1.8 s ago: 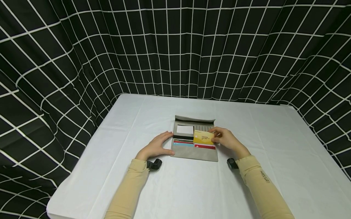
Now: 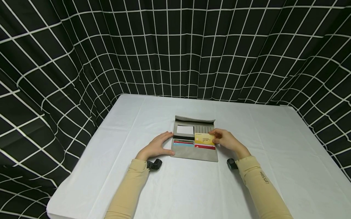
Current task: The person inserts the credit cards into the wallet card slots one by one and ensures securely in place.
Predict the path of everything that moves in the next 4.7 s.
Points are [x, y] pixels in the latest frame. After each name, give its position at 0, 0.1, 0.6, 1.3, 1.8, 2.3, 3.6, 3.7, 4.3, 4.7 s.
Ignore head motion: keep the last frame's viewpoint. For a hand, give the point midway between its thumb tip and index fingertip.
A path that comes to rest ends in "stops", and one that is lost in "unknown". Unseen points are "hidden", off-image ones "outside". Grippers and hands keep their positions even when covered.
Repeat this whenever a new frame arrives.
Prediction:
right hand: [214, 137] [214, 138] [213, 140] [213, 143] [213, 144] [213, 145] [211, 147] stops

